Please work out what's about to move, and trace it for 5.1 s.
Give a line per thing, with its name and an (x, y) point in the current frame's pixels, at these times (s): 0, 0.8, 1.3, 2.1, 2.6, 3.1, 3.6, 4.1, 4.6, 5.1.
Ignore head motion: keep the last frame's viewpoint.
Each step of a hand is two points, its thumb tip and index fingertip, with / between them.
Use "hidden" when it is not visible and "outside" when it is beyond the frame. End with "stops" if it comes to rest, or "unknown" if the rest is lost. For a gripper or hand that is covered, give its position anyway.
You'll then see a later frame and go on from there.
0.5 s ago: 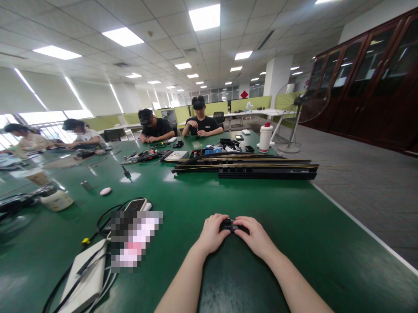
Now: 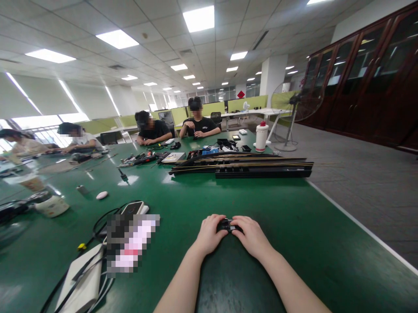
small mouse circuit board: (230, 222) (230, 221) (230, 221) (230, 221) (230, 221) (231, 220) (236, 216) (241, 210) (245, 208) (247, 206)
right hand: (234, 230)/(229, 226) (237, 229)/(231, 218) (237, 230)/(232, 219) (234, 232)/(231, 226) (234, 232)/(230, 227) (235, 226)/(233, 220) (237, 219)/(237, 213) (241, 213)/(242, 207) (246, 210)/(247, 206) (248, 208)/(248, 205)

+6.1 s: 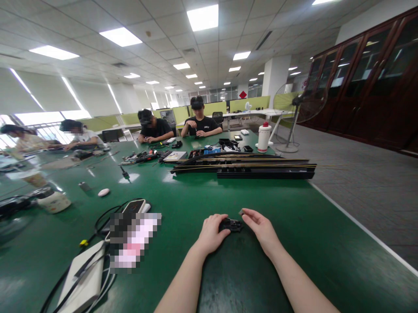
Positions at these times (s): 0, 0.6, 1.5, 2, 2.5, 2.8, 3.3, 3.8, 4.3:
small mouse circuit board: (241, 212) (232, 220) stops
right hand: (242, 215)/(242, 210) (235, 231)/(230, 226) (238, 233)/(233, 219) (239, 232)/(233, 220) (239, 232)/(233, 220) (239, 232)/(233, 220) (238, 232)/(233, 219) (237, 231)/(233, 220) (236, 231)/(232, 224)

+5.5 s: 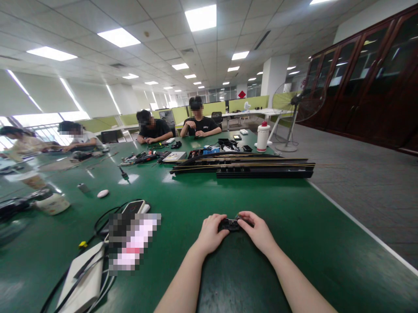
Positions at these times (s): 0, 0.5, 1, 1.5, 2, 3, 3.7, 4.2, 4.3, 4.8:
small mouse circuit board: (237, 217) (243, 209) (249, 207) (250, 206) (250, 206) (245, 209) (236, 215) (232, 220) stops
right hand: (239, 220)/(238, 216) (244, 212)/(245, 207) (250, 209)/(250, 205) (252, 208)/(253, 204) (253, 207)/(253, 205) (247, 210)/(246, 207) (238, 218)/(237, 212) (235, 225)/(232, 219) (235, 227)/(231, 222) (234, 230)/(230, 224)

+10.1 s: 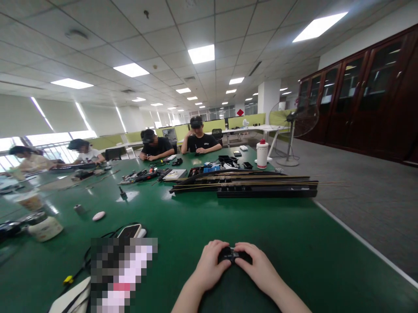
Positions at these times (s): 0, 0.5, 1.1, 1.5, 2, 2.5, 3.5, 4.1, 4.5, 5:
small mouse circuit board: (233, 250) (241, 242) (251, 234) (252, 233) (249, 236) (239, 245) (232, 251) stops
right hand: (238, 259)/(234, 252) (243, 247)/(242, 240) (252, 238)/(253, 233) (254, 237)/(255, 232) (251, 240)/(251, 233) (241, 250)/(240, 241) (237, 263)/(232, 253) (240, 262)/(234, 248) stops

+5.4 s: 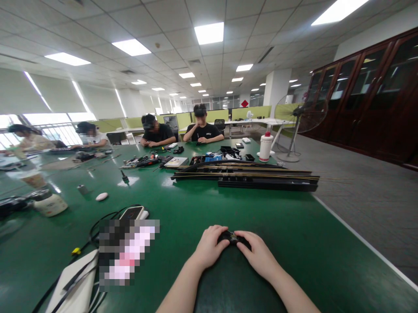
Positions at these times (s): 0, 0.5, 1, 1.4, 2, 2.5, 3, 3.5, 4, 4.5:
small mouse circuit board: (233, 236) (233, 236) (234, 235) (235, 235) (244, 227) (248, 224) (248, 224) (247, 224) (239, 232) (233, 234)
right hand: (239, 243)/(233, 234) (236, 249)/(232, 237) (236, 248)/(232, 241) (240, 240)/(237, 233) (244, 231)/(244, 224) (249, 226)/(248, 221) (251, 225)/(249, 221) (248, 227)/(247, 221) (240, 235)/(239, 228) (235, 244)/(232, 237)

